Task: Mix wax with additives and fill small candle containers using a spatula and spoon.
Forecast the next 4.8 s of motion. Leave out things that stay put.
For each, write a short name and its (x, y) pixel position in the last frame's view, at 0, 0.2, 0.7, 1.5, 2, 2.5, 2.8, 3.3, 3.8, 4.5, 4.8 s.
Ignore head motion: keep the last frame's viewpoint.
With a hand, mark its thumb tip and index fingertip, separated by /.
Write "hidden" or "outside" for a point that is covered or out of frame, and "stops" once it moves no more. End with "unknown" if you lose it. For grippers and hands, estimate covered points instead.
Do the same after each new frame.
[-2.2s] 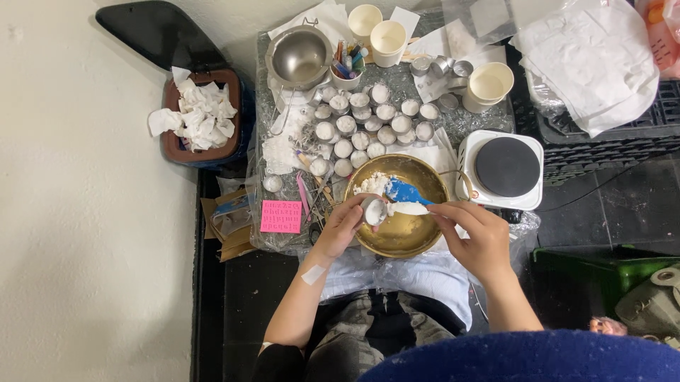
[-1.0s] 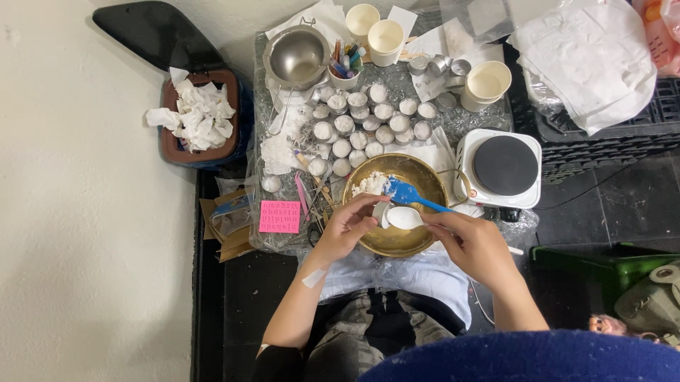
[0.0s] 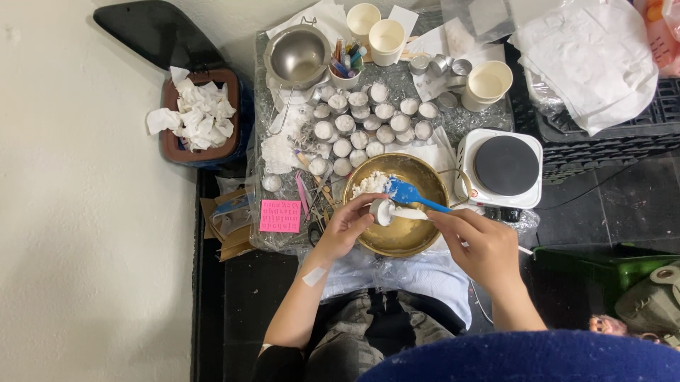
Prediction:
white plastic spoon: (430, 218) (427, 218) (431, 214) (424, 216) (428, 216) (429, 215) (429, 217) (441, 217) (420, 221) (417, 220) (414, 221)
left hand: (373, 217)/(384, 198) (375, 219)/(385, 199) (386, 230)/(375, 202) (391, 222)/(375, 203) (388, 225)/(374, 200) (386, 224)/(375, 198) (384, 223)/(374, 196) (363, 211)/(380, 193) stops
right hand: (439, 225)/(431, 213) (436, 226)/(426, 214) (434, 221)/(428, 207) (431, 223)/(420, 208) (434, 223)/(422, 212) (436, 224)/(425, 212) (442, 224)/(429, 211) (452, 221)/(441, 210) (430, 228)/(416, 216) (422, 226)/(414, 212) (421, 228)/(412, 214)

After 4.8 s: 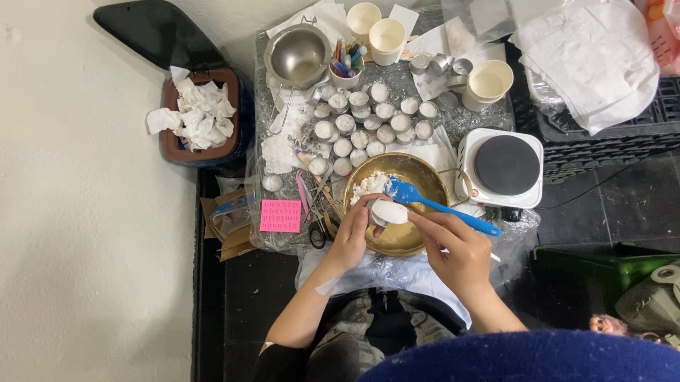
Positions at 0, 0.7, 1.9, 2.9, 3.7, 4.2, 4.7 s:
white plastic spoon: (415, 221) (415, 223) (457, 209) (443, 213) (463, 213) (437, 217) (398, 211)
small metal tealight cup: (379, 213) (379, 218) (386, 212) (329, 167) (340, 155) (347, 148) (347, 148)
small metal tealight cup: (447, 100) (447, 100) (447, 100) (447, 100) (452, 98) (455, 97) (347, 192)
left hand: (363, 206)/(387, 202) (365, 207)/(390, 211) (392, 232)/(373, 184) (337, 179)/(324, 159) (445, 112)/(447, 108) (446, 115)/(448, 87) (353, 206)/(337, 185)
right hand: (422, 228)/(413, 214) (423, 230)/(411, 219) (449, 219)/(451, 204) (441, 221)/(443, 209) (462, 221)/(466, 209) (438, 223)/(436, 211) (397, 214)/(394, 206)

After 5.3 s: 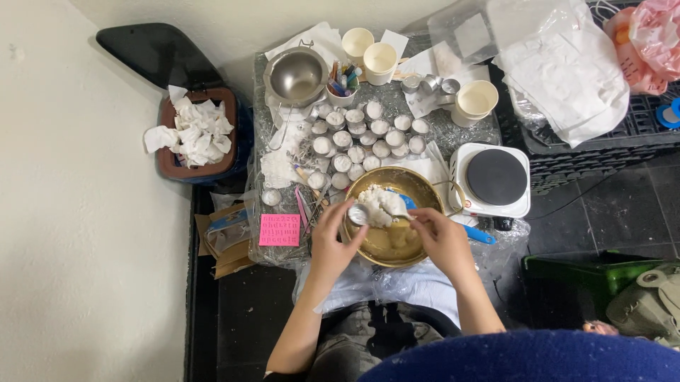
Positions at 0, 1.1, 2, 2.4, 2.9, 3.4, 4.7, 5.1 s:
white plastic spoon: (405, 218) (425, 218) (435, 239) (408, 227) (417, 220) (426, 217) (430, 222) (420, 225)
small metal tealight cup: (358, 214) (384, 208) (352, 201) (354, 205) (362, 211) (399, 211) (385, 210) (385, 214)
left hand: (368, 229)/(353, 202) (391, 224)/(368, 188) (358, 214)/(331, 190) (362, 219)/(334, 191) (369, 225)/(346, 196) (401, 228)/(378, 194) (389, 225)/(369, 200) (383, 227)/(377, 204)
right hand: (413, 227)/(409, 214) (429, 225)/(428, 212) (435, 238)/(433, 234) (409, 228)/(407, 224) (419, 228)/(415, 214) (426, 224)/(424, 212) (433, 231)/(429, 214) (424, 231)/(420, 215)

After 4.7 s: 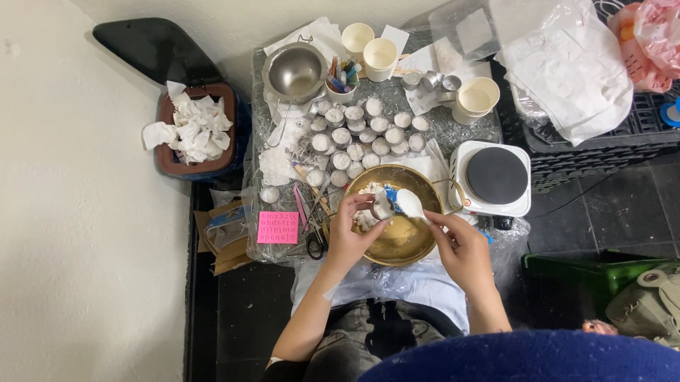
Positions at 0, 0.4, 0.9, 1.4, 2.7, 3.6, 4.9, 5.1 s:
left hand: (386, 223)/(366, 198) (380, 225)/(374, 202) (378, 225)/(379, 203) (367, 219)/(372, 203) (372, 216)/(371, 196) (360, 211)/(374, 198) (380, 220)/(365, 200) (383, 225)/(374, 201)

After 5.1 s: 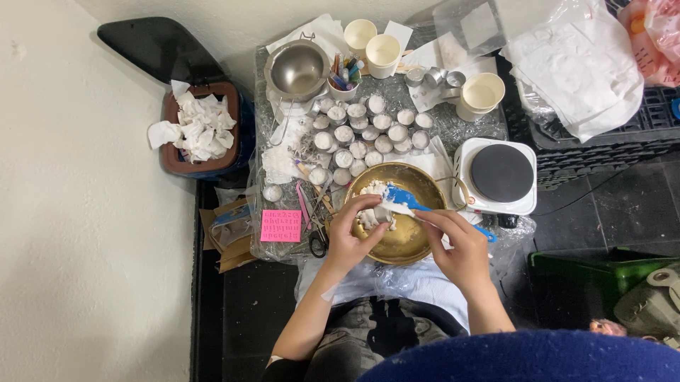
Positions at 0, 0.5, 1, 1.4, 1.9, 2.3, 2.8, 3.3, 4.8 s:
white plastic spoon: (418, 216) (437, 227) (407, 231) (405, 222) (420, 212) (422, 219) (426, 222) (418, 230) (427, 227)
small metal tealight cup: (382, 211) (368, 206) (354, 197) (349, 198) (386, 208) (383, 209) (382, 208) (381, 216) (385, 216)
left hand: (386, 224)/(377, 200) (376, 217)/(361, 194) (361, 207)/(346, 188) (355, 212)/(341, 191) (386, 222)/(379, 200) (384, 222)/(377, 198) (382, 224)/(378, 197) (381, 230)/(379, 205) (387, 233)/(383, 208)
right hand: (427, 224)/(420, 209) (445, 233)/(437, 219) (410, 233)/(405, 230) (404, 229)/(400, 219) (427, 223)/(423, 209) (429, 228)/(420, 215) (432, 227)/(425, 210) (424, 237)/(414, 222) (436, 234)/(425, 218)

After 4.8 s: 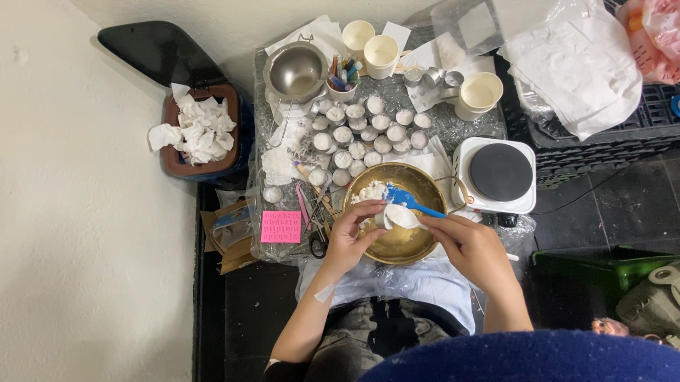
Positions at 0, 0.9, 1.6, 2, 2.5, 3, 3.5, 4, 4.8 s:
white plastic spoon: (425, 227) (441, 224) (421, 229) (418, 233) (419, 233) (418, 235) (434, 212) (424, 223) (424, 231)
small metal tealight cup: (384, 216) (383, 217) (379, 217) (379, 219) (380, 217) (380, 217) (365, 210) (373, 214) (373, 211)
left hand: (385, 233)/(381, 209) (374, 225)/(380, 205) (368, 216)/(379, 208) (372, 218)/(382, 210) (378, 222)/(384, 207) (383, 231)/(382, 207) (366, 226)/(359, 201) (376, 231)/(363, 207) (377, 228)/(364, 202)
right hand: (434, 234)/(423, 218) (449, 230)/(440, 211) (430, 236)/(419, 222) (424, 239)/(414, 226) (424, 240)/(416, 228) (422, 239)/(412, 229) (443, 214)/(442, 203) (425, 228)/(421, 215) (425, 238)/(421, 229)

